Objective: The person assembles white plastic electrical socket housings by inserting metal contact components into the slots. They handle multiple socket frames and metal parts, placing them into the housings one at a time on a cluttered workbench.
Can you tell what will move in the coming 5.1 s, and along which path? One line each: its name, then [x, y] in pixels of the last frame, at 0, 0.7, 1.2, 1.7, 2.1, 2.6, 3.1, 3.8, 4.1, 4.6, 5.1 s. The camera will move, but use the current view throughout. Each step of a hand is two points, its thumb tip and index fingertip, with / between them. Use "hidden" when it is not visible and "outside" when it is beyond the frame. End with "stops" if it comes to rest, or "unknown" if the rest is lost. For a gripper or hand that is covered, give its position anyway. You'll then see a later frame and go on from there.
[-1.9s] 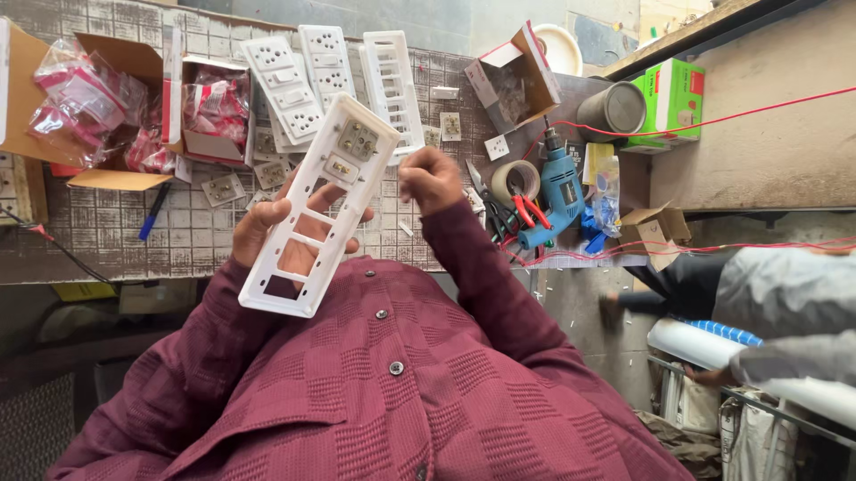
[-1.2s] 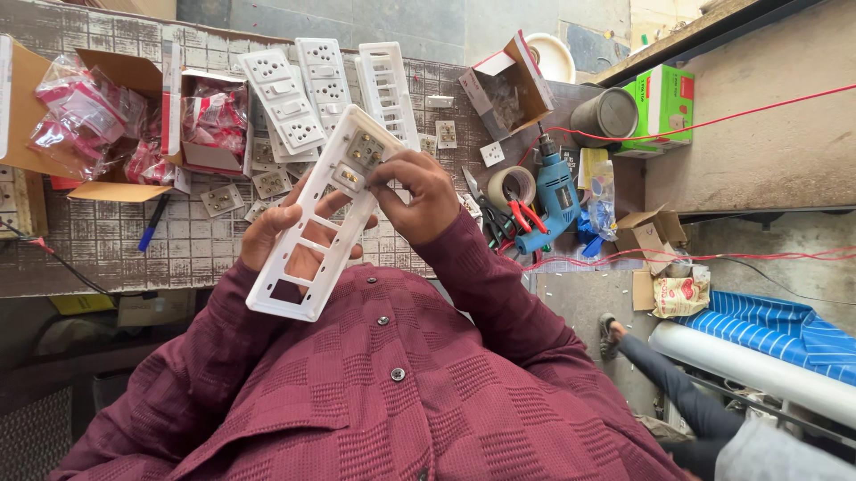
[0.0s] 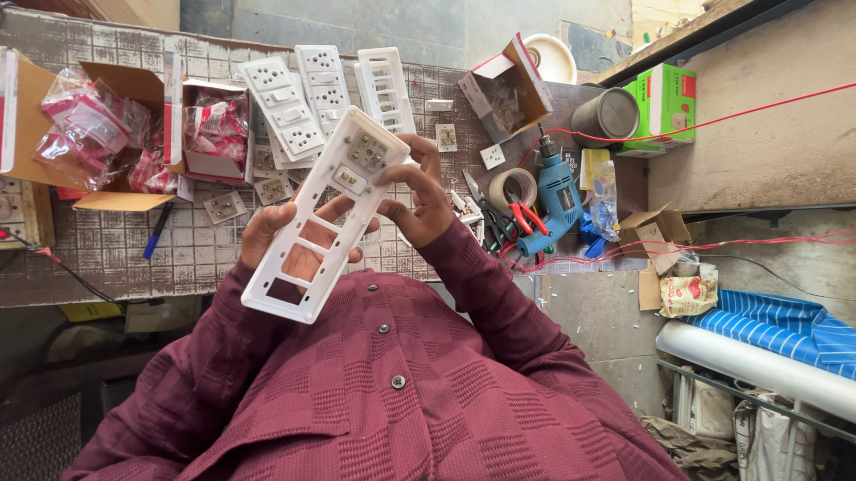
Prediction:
white plastic switchboard plate: [326, 214] [272, 208] [297, 229] [319, 230] [310, 226] [320, 235] [328, 238] stops
left hand: [286, 208]/[347, 169] [223, 220]/[293, 186] [261, 224]/[315, 182] [298, 212]/[345, 177] [287, 215]/[333, 175] [306, 218]/[349, 184] [321, 221]/[351, 187] [327, 221]/[357, 189] stops
right hand: [373, 208]/[379, 190] [352, 204]/[354, 202] [341, 199]/[350, 185] [407, 154]/[406, 153] [405, 180]/[399, 175] [402, 193]/[395, 191] [374, 195]/[373, 183] [372, 189]/[368, 186] [394, 185]/[368, 185] [407, 177]/[380, 190] [381, 192]/[368, 202]

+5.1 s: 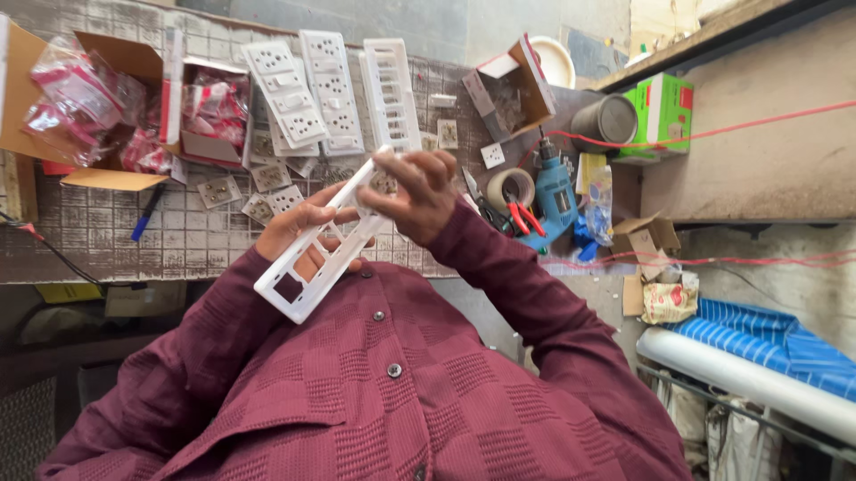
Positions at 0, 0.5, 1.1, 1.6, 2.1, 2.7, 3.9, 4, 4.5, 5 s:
white plastic switchboard plate: [329, 234] [330, 232] [308, 206] [309, 186] [313, 201] [312, 198] [340, 203] [342, 203] [350, 196] [358, 215]
small white socket module: [448, 134] [448, 134] [447, 134] [445, 147] [444, 157] [423, 180] [347, 202] [345, 201] [357, 202] [354, 231]
left hand: [326, 215]/[354, 185] [328, 214]/[357, 184] [320, 221]/[286, 145] [298, 195]/[291, 143] [294, 199]/[294, 167] [290, 187]/[294, 176] [330, 203]/[318, 183] [330, 204]/[318, 183] [332, 206]/[324, 181] [339, 242]/[340, 205]
right hand: [380, 185]/[368, 195] [384, 180]/[375, 177] [444, 130]/[452, 106] [438, 154]/[440, 132] [433, 157]/[446, 138] [425, 170]/[429, 161] [366, 208]/[392, 138] [367, 208]/[398, 138] [379, 208]/[409, 134] [380, 240]/[406, 164]

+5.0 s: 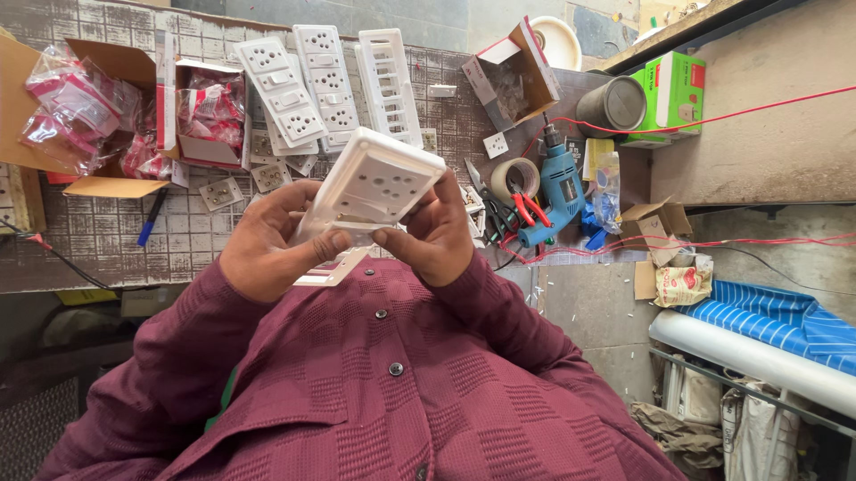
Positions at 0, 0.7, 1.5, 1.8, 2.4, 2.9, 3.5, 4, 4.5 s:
white plastic switchboard plate: [358, 214] [350, 191] [295, 200] [305, 203] [327, 200] [305, 197] [317, 208] [327, 211] [344, 205]
small white socket module: [353, 232] [347, 194] [294, 196] [306, 200] [329, 196] [305, 194] [319, 205] [327, 207] [346, 203]
left hand: [340, 242]/[340, 204] [337, 198]/[327, 154] [284, 205]/[282, 168] [294, 210]/[289, 169] [320, 206]/[314, 166] [292, 203]/[283, 164] [305, 221]/[302, 179] [330, 213]/[323, 165] [331, 214]/[331, 173]
right hand: [381, 238]/[405, 160] [370, 192]/[394, 135] [341, 158]/[337, 150] [361, 167]/[366, 164] [361, 214]/[353, 208] [373, 174]/[375, 171] [358, 170]/[352, 166] [342, 203]/[335, 194] [385, 156]/[387, 132]

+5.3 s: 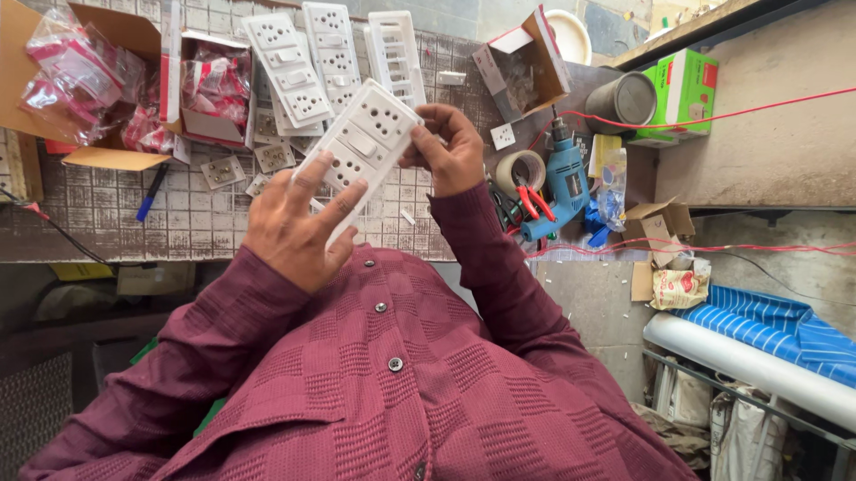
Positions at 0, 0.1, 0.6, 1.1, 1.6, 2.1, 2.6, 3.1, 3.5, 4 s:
white plastic switchboard plate: [344, 175] [339, 170] [281, 175] [293, 170] [317, 163] [330, 164] [349, 170] [352, 178] [354, 181] [352, 185]
small white socket module: [346, 171] [338, 170] [289, 170] [299, 163] [321, 159] [336, 159] [357, 163] [362, 170] [365, 175] [367, 178]
left hand: [353, 235]/[359, 186] [344, 239]/[351, 184] [254, 218]/[267, 154] [246, 208]/[281, 148] [262, 202]/[323, 160] [278, 197]/[343, 161] [302, 200]/[347, 142] [308, 200]/[350, 148] [301, 199]/[357, 158] [299, 200]/[360, 165]
right hand: [415, 125]/[416, 109] [408, 118]/[410, 100] [352, 178]/[341, 165] [373, 174]/[370, 168] [363, 175]/[370, 174] [378, 160]/[384, 162] [380, 170]/[395, 161] [382, 178]/[392, 163] [392, 202]/[394, 183] [389, 205]/[396, 190]

